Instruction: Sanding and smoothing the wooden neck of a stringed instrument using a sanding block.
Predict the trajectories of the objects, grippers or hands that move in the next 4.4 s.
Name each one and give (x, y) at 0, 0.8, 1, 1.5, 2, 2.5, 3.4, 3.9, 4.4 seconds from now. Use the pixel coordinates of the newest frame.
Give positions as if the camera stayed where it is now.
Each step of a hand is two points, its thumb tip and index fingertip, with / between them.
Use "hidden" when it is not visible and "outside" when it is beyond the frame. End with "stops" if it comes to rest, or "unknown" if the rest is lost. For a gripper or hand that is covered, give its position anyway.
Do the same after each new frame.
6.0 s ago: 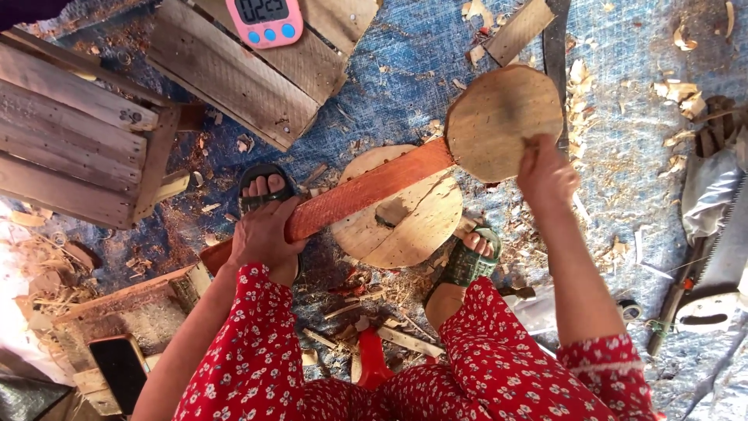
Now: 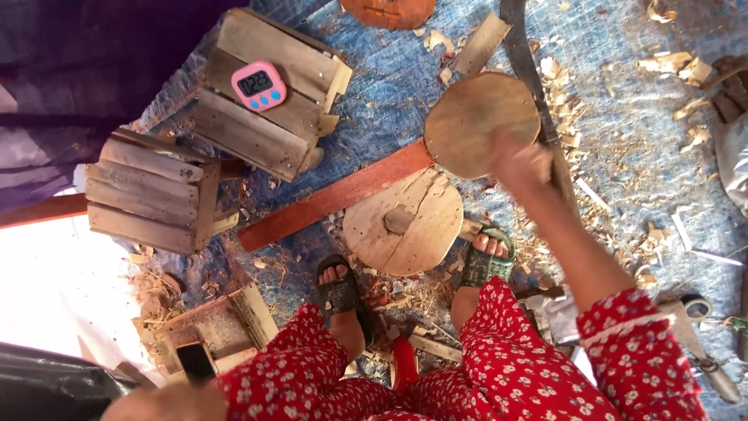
wooden instrument with round body and red neck: (411, 159) (429, 173) (435, 180) stops
small dark sanding block: (491, 129) (501, 121) (477, 148) (488, 126) hidden hidden hidden (479, 115) (518, 124)
left hand: (210, 369)/(192, 386) (338, 267)/(336, 230) (353, 276)/(348, 237) (352, 287)/(348, 243) (347, 295)/(338, 253) (342, 299)/(333, 260) stops
right hand: (492, 144)/(496, 152) (514, 129)/(521, 128) (494, 167)/(493, 165) (539, 121)/(515, 115) (484, 112)/(484, 108) (476, 86)/(482, 82) (463, 128)/(453, 123) (494, 142)/(490, 142) (518, 144)/(517, 140)

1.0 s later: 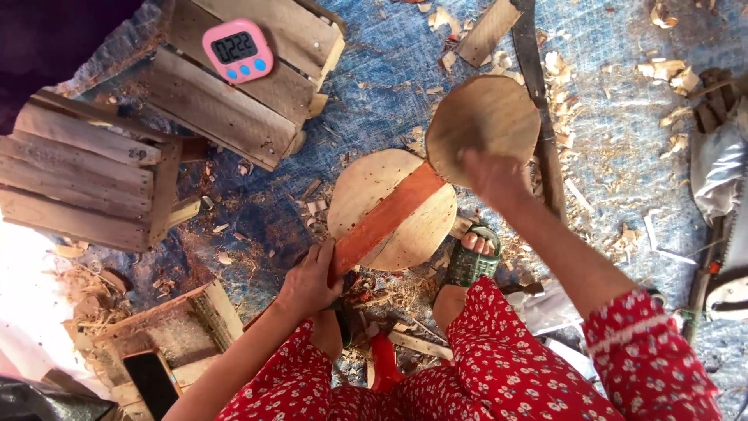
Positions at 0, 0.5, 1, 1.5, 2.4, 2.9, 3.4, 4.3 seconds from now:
small dark sanding block: (470, 145) (479, 119) hidden hidden hidden (473, 108) (515, 123) (517, 123)
left hand: (337, 281)/(331, 238) (334, 291)/(330, 243) (327, 298)/(317, 253) (321, 302)/(311, 260) (318, 301)/(308, 261) (315, 302)/(305, 263) (318, 299)/(309, 260) (317, 296)/(309, 257)
right hand: (487, 167)/(486, 164) (530, 119)/(508, 111) (479, 105)/(478, 100) (472, 75)/(478, 71) (457, 122)/(446, 115) (486, 139)/(482, 138) (513, 144)/(511, 140) (514, 146)/(515, 131)

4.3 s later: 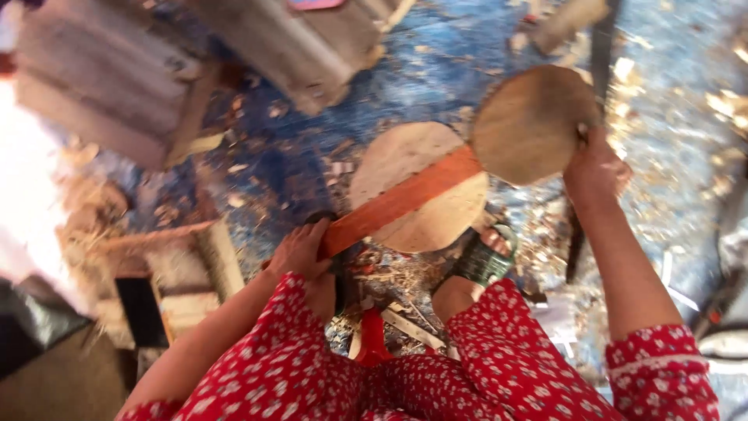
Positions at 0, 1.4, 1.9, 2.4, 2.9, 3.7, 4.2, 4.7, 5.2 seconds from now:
small dark sanding block: (582, 130) hidden hidden hidden hidden (497, 129) (504, 160) (496, 186) (551, 147)
right hand: (572, 153)/(578, 138) (553, 126)/(555, 115) (523, 104)/(518, 92) (522, 115)/(505, 100) (531, 117)/(519, 99) (511, 143)/(508, 134) (508, 180)/(511, 182) (511, 190)/(507, 176) (560, 175)/(557, 179)

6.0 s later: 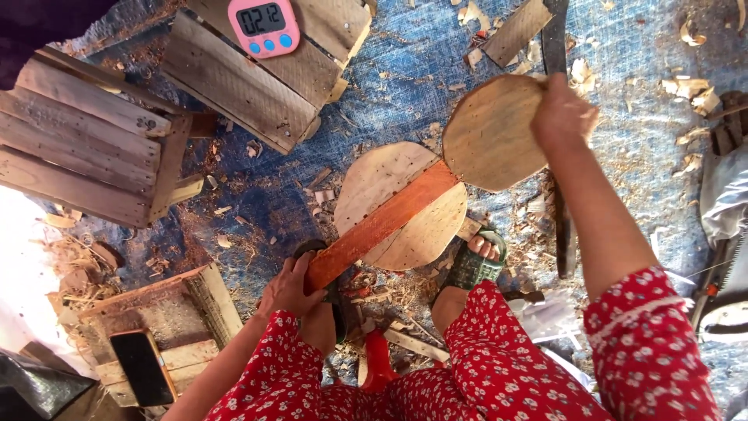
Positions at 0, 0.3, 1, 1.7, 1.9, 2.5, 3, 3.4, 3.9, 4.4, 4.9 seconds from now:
small dark sanding block: (545, 84) hidden hidden hidden (448, 207) (519, 117) (509, 146) (528, 125) (510, 134) (495, 156) (483, 163)
right hand: (539, 102)/(543, 87) (513, 138)/(514, 129) (491, 119)/(480, 109) (435, 187)/(433, 182) (446, 221)/(445, 215) (529, 142)/(523, 135) (517, 166)/(520, 161) (533, 133)/(534, 136) (520, 158)/(521, 143) (506, 177)/(506, 162) (490, 176)/(492, 170)

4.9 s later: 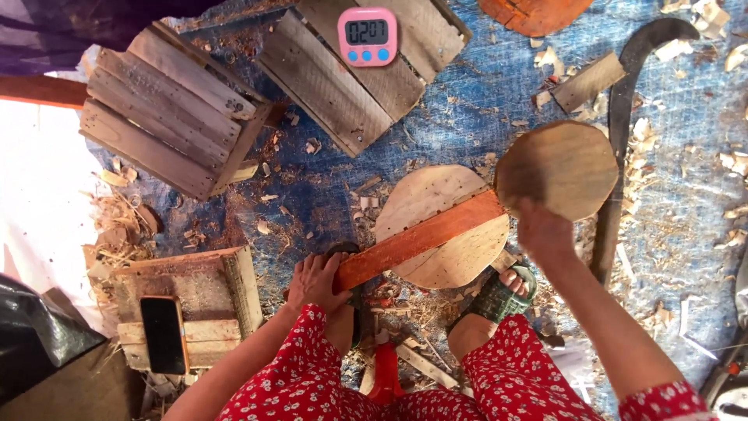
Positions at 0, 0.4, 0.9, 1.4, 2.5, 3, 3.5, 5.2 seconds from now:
wooden instrument with round body and red neck: (485, 206) (487, 206) (481, 205) (475, 202) (480, 202) (478, 203) (478, 202) (469, 196)
small dark sanding block: (525, 195) (558, 169) hidden hidden (582, 179) (581, 191) (535, 201) hidden
right hand: (530, 210)/(533, 204) (560, 189)/(560, 180) (544, 155)/(536, 151) (516, 158)/(507, 145) (585, 202)/(589, 190) (590, 201)/(592, 198) (536, 228)/(536, 227) (517, 233)/(513, 215)

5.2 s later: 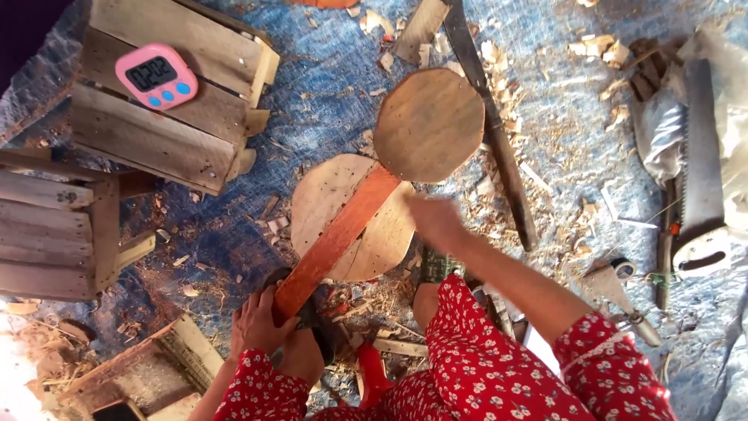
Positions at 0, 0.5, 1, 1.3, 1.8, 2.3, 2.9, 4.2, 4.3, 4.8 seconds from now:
small dark sanding block: hidden hidden (444, 174) (483, 136) (421, 240) (490, 124) (446, 105) (448, 108) (446, 132) (448, 126)
left hand: (296, 321)/(272, 285) (293, 320)/(269, 285) (294, 320)/(272, 285) (296, 320)/(272, 285) (298, 314)/(279, 274) (269, 326)/(257, 275) (276, 319)/(260, 278) (280, 326)/(263, 284) stops
right hand: (431, 201)/(420, 185) (437, 219)/(428, 206) (451, 184)/(447, 184) (476, 147)/(476, 150) (415, 251)/(414, 243) (488, 132)/(485, 131) (452, 122)/(453, 118) (450, 115)/(447, 106) (451, 142)/(452, 136) (448, 129)/(447, 120)

